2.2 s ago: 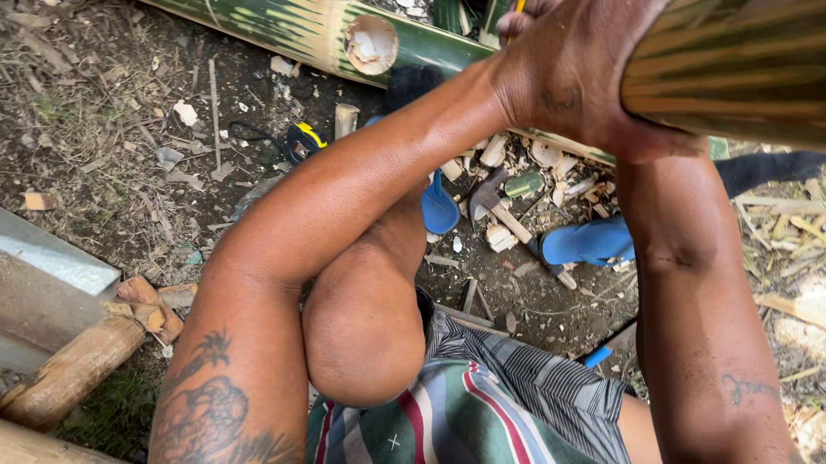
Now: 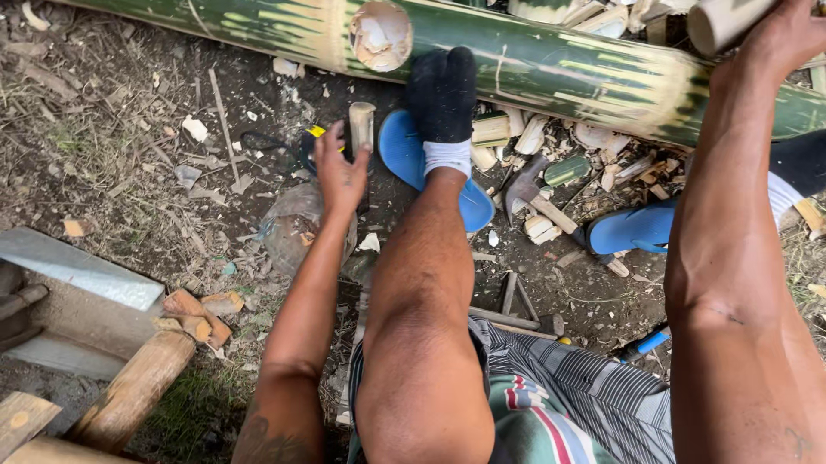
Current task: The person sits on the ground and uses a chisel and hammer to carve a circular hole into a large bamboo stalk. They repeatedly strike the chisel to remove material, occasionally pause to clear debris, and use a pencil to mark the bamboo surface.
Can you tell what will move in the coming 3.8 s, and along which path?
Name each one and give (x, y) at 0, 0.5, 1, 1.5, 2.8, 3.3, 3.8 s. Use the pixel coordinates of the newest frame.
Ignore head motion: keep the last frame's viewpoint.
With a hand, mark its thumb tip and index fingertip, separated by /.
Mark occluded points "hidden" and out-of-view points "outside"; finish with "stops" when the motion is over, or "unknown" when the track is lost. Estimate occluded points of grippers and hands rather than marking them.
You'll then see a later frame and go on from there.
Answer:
wooden-handled chisel: (361, 131) (344, 116) (460, 40) (529, 47) (473, 41) (486, 25) hidden
claw hammer: (552, 213) (552, 213) (553, 212) (552, 224) (508, 153) (345, 91) hidden
short bamboo tube: (729, 21) (724, 137) stops
blue flip-flop with dark sole: (632, 229) (632, 229) (632, 229) (649, 245) (636, 218) stops
left hand: (364, 148)/(339, 123) (363, 117)/(323, 81) (462, 16)/outside (526, 5)/(506, 28) (524, 22)/outside (537, 29)/(531, 2) (531, 25)/outside
right hand: outside (496, 226)/(493, 185) (543, 219)/(566, 205) (554, 233)/(565, 226) (475, 85)/(511, 71) (501, 98)/(520, 78) unknown

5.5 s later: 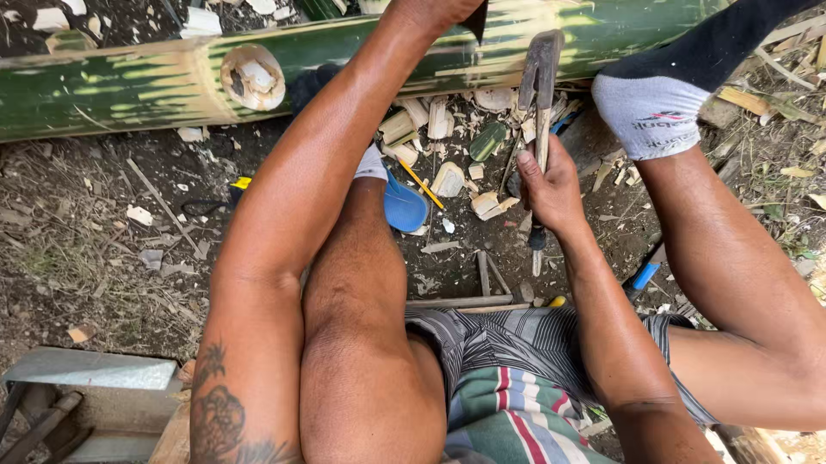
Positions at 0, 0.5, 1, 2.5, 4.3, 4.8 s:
claw hammer: (542, 129) (533, 125) outside outside (558, 155) (550, 160)
right hand: (521, 152)/(528, 158) (513, 151)/(523, 157) (798, 177)/outside (661, 128)/(656, 125) (528, 174)/(536, 173) (523, 178)/(531, 177)

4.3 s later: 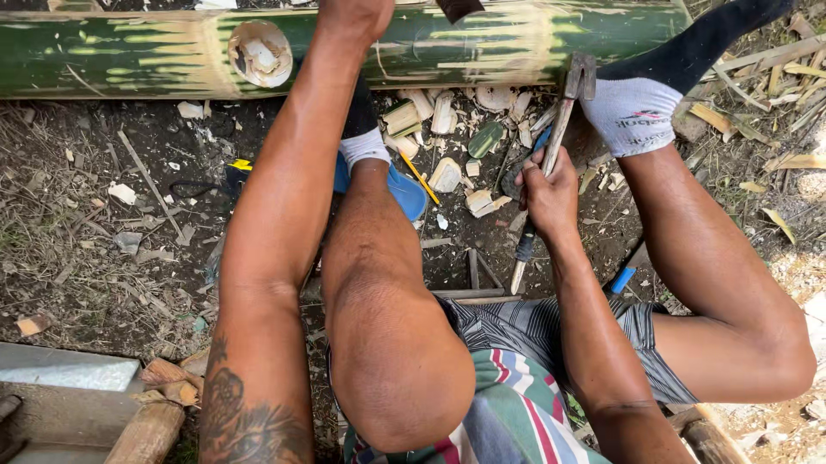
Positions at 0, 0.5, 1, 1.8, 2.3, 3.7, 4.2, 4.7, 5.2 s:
wooden-handled chisel: hidden hidden (405, 21) outside outside hidden hidden (574, 1) outside
claw hammer: (555, 144) (548, 148) (571, 104) (335, 38) (232, 33) (576, 119) (579, 120) (791, 155) outside
right hand: (527, 162)/(534, 160) (522, 164)/(529, 164) (544, 119)/(547, 108) (368, 70)/(360, 25) (378, 59)/outside (553, 143)/(559, 136) (554, 144)/(561, 138) outside/(787, 108) (685, 113)/(694, 91)

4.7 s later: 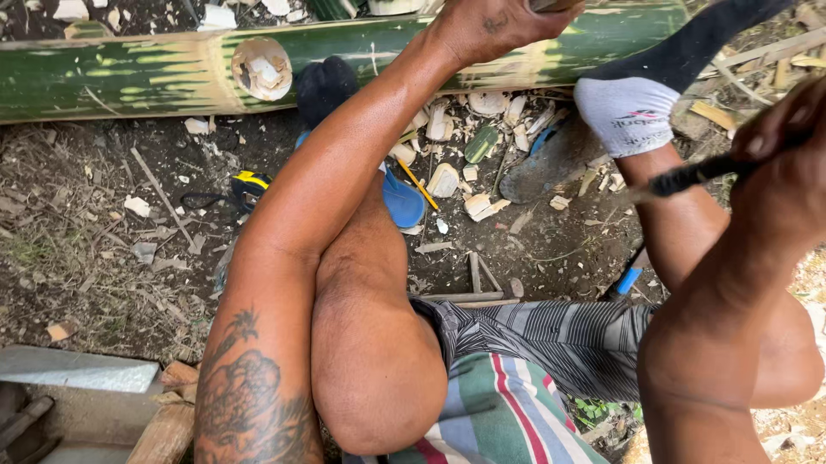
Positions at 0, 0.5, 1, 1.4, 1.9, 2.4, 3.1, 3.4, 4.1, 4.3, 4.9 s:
wooden-handled chisel: (552, 5) outside outside outside outside (569, 36) outside outside (314, 63) (313, 73) (342, 51)
claw hammer: (768, 152) outside outside (670, 66) (591, 70) (583, 130) (548, 186) (540, 193) (520, 187) (519, 180) (334, 79)
left hand: (577, 13)/(568, 4) (581, 15)/outside (567, 19)/outside (569, 28)/outside (554, 28)/outside (557, 37)/outside (588, 11)/outside (393, 10)/outside (340, 68)/(321, 54) (342, 76)/(309, 54) (375, 51)/(345, 17)
right hand: (804, 97)/(762, 105) (662, 113)/(671, 91) (671, 73)/(687, 54) (649, 107)/(654, 79) (579, 109)/(584, 89) (563, 155)/(569, 149) (533, 205)/(537, 199) (521, 212)/(525, 203) (503, 210)/(506, 204) (504, 204)/(505, 198) (396, 100)/(394, 74)

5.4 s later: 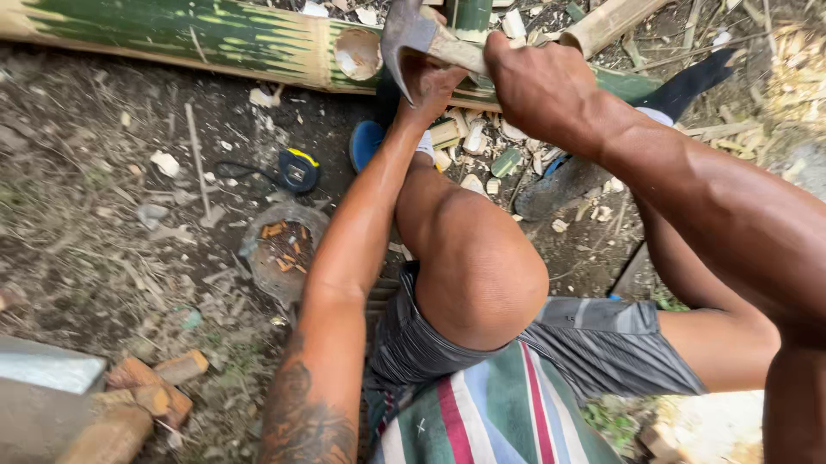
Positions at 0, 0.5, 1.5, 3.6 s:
claw hammer: (462, 54) (464, 54) (425, 2) (646, 194)
left hand: (466, 64)/(462, 46) (470, 67)/(461, 46) (464, 76)/(453, 54) (580, 90)/(569, 93)
right hand: (489, 60)/(494, 45) (488, 69)/(491, 51) (474, 46)/(483, 23) (626, 209)/(637, 187)

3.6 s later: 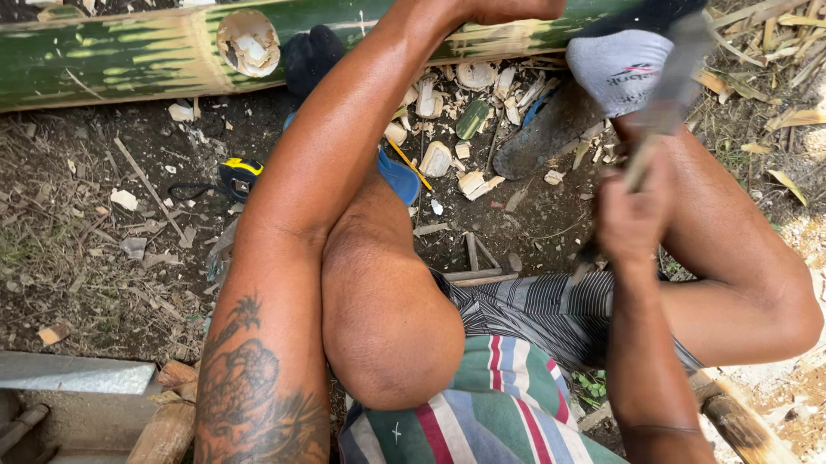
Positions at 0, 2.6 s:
claw hammer: (641, 155) (531, 166)
right hand: (616, 178)/(628, 147) (519, 188)/(519, 183)

